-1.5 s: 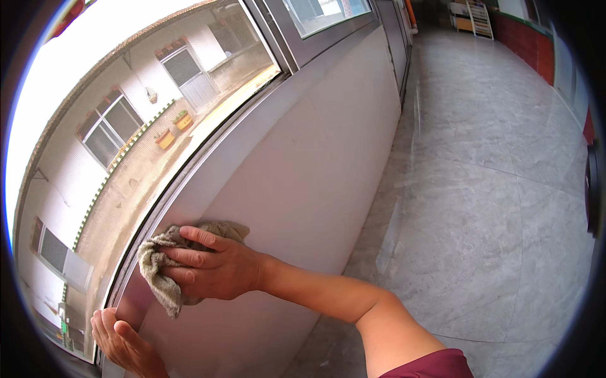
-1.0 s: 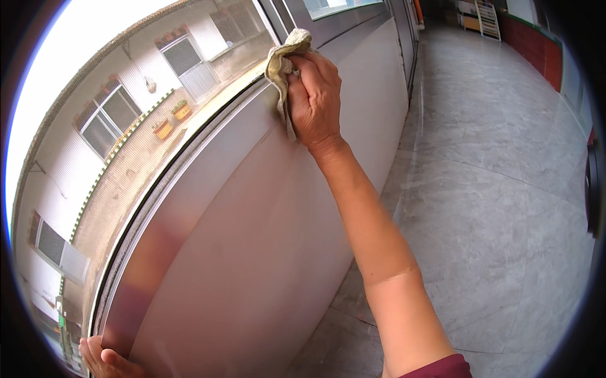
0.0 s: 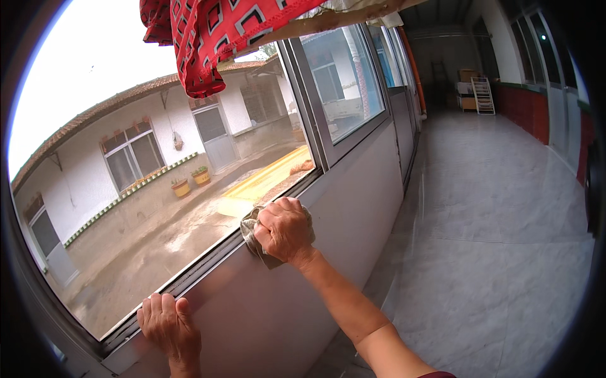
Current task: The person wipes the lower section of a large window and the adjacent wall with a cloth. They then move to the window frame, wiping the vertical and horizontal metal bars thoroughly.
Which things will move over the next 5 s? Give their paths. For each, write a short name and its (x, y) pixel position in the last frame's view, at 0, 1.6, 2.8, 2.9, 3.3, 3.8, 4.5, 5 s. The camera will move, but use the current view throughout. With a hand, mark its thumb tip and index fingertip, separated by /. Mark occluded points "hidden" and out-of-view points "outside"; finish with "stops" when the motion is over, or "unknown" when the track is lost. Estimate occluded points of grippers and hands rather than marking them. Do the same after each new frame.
olive-grey cleaning cloth: (265, 234) (144, 343) (133, 348) (134, 349) (148, 358) (73, 293) hidden hidden
right hand: (262, 223)/(269, 224) (123, 354)/(130, 351) (122, 341)/(127, 337) (122, 341)/(127, 336) (133, 347)/(145, 339) (59, 256)/(78, 272) unknown

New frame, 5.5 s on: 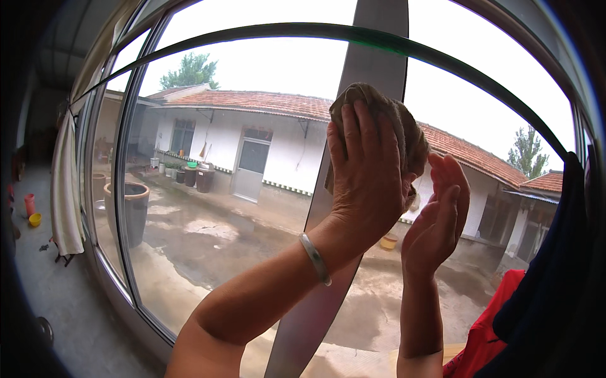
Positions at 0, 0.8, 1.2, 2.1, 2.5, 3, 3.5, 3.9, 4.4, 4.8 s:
olive-grey cleaning cloth: (381, 142) (399, 114) (372, 201) outside (312, 322) (355, 179) (378, 63) (390, 36) (388, 90) (367, 161)
left hand: (413, 172)/(381, 111) (402, 101)/(371, 50) (389, 218)/(366, 170) (265, 374)/(285, 366) (335, 329)/(300, 300) (379, 179)/(341, 117) (406, 47)/(392, 33) (412, 31)/outside (401, 81)/(379, 28) (393, 156)/(371, 99)
right hand: (451, 190)/(446, 156) (339, 332)/(363, 298) (375, 338)/(381, 315) outside outside/(313, 374) outside/(298, 371) (297, 367)/(300, 368) (300, 366)/(304, 368) (301, 371)/(305, 371) (300, 374)/(300, 367)

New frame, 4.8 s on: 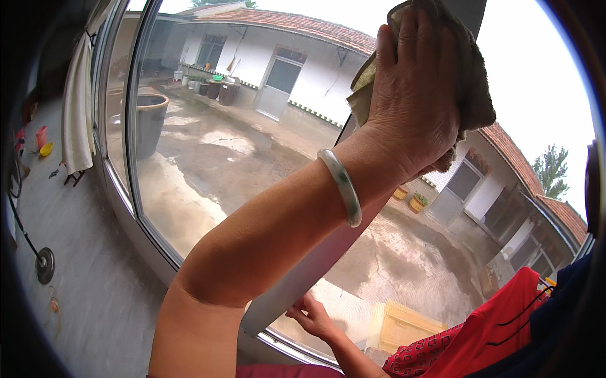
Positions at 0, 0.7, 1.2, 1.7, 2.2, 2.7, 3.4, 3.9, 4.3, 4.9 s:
olive-grey cleaning cloth: (428, 83) (328, 236) (274, 310) (254, 326) (279, 302) (322, 237) (436, 47) (449, 7) (435, 42) (400, 124)
left hand: (456, 90)/(447, 17) (353, 251)/(331, 213) (292, 310)/(271, 294) (252, 320)/(254, 311) (306, 309)/(264, 282) (354, 249)/(336, 204) (469, 52)/outside (487, 21)/outside (475, 51)/outside (443, 125)/(430, 69)
right hand: (288, 309)/(290, 301) (304, 328)/(303, 325) (309, 342)/(308, 341) (315, 354)/(314, 353) (310, 350)/(307, 348) (304, 339)/(303, 339) (288, 309)/(290, 304) (288, 308)/(291, 308) (289, 311)/(291, 309) (284, 328)/(282, 325)

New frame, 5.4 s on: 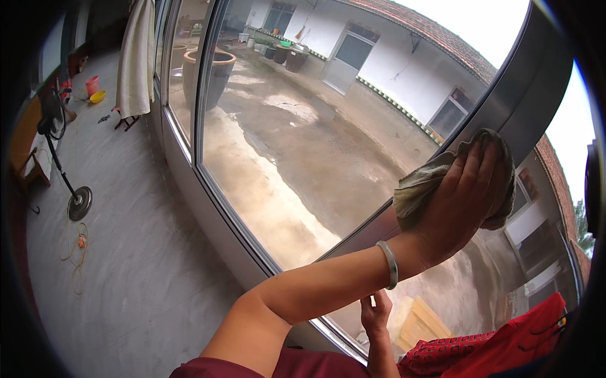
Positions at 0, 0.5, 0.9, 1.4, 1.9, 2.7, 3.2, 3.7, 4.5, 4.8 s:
olive-grey cleaning cloth: (456, 184) (358, 255) (315, 284) (313, 291) (370, 245) (408, 224) (432, 200) (523, 125) hidden hidden
left hand: (487, 197)/(497, 156) (376, 260)/(372, 239) (334, 281)/(309, 267) (322, 286)/(304, 271) (397, 257)/(372, 221) (370, 238)/(395, 204) (242, 104)/(235, 79) (219, 65)/(212, 54) (212, 86)/(203, 84) (231, 151)/(224, 143)
right hand: (362, 291)/(365, 288) (381, 293)/(383, 290) (365, 309)/(364, 305) (353, 319)/(353, 315) (369, 293)/(379, 284) (377, 232)/(427, 236) (426, 196)/(470, 198) (524, 109)/(552, 94) unknown

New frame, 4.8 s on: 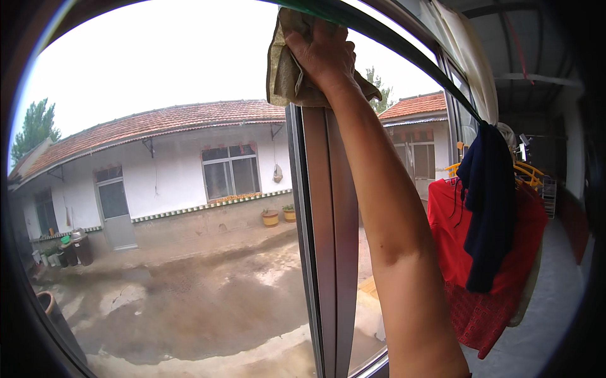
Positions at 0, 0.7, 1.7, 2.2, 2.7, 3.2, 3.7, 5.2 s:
olive-grey cleaning cloth: (311, 61) (336, 239) (334, 166) (318, 31) (314, 17) (316, 37) (320, 89) (335, 313)
left hand: outside outside/(325, 369) outside/(307, 375) (283, 326)/(284, 319) (277, 289)/(276, 283) (280, 313)/(279, 306) outside outside
right hand: (285, 35)/(310, 10) (314, 241)/(351, 198) (305, 148)/(329, 105) (289, 15)/outside outside (295, 16)/outside (303, 61)/(324, 31) (319, 329)/(310, 309)

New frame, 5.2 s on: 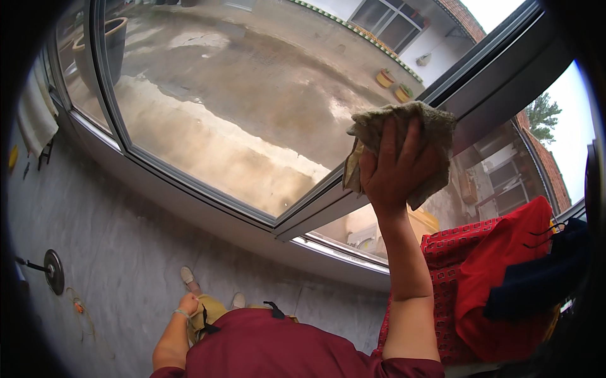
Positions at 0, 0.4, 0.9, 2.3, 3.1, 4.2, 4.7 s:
olive-grey cleaning cloth: (400, 151) (317, 217) (294, 228) (460, 136) (380, 170) hidden hidden
left hand: (198, 300)/(196, 301) (191, 321)/(190, 322) (192, 323)/(191, 324) (173, 309)/(169, 307) (177, 285)/(176, 280) (208, 200)/(208, 198) (201, 212)/(201, 213)
right hand: (368, 149)/(388, 121) (301, 219)/(295, 205) (289, 222)/(283, 216) (442, 132)/(448, 113) (362, 168)/(372, 144) unknown

